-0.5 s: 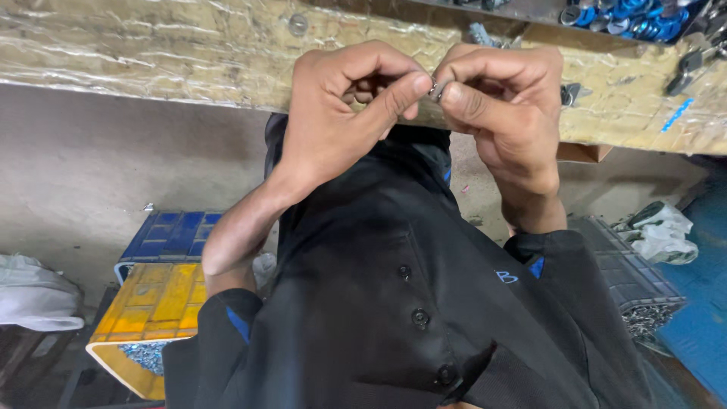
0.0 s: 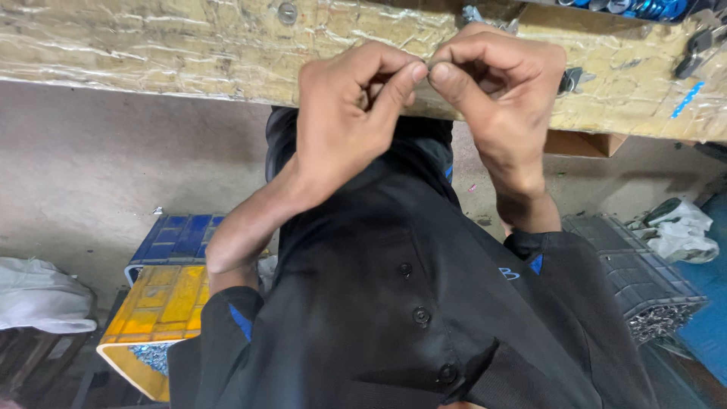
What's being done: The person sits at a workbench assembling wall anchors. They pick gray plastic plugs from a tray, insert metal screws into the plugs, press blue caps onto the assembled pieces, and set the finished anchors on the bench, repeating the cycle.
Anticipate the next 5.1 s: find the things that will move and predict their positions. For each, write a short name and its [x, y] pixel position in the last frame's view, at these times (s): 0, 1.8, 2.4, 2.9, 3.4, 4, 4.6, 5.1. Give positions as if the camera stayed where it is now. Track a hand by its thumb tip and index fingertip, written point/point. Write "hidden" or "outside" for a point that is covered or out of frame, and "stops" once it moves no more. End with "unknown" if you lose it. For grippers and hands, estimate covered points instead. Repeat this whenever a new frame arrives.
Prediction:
small metal part: [428, 69] [376, 29] [371, 23] [370, 17] [399, 63] [389, 52] [392, 56] [394, 65]
left hand: [423, 67]/[414, 72] [373, 33]/[367, 30] [368, 23]/[363, 25] [349, 18]/[365, 23] [381, 62]/[393, 56] [383, 53]/[391, 52] [389, 55]/[394, 53] [385, 65]/[391, 66]

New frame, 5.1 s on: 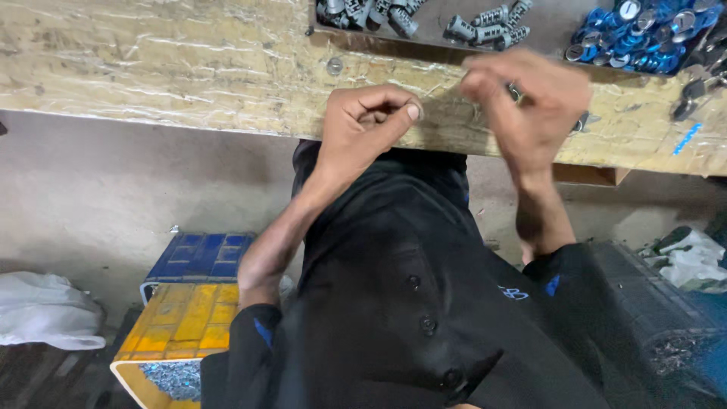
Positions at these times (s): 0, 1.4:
left hand: [411, 112]/[416, 112] [442, 129]/[437, 139]
right hand: [466, 65]/[472, 55] [466, 131]/[453, 123]

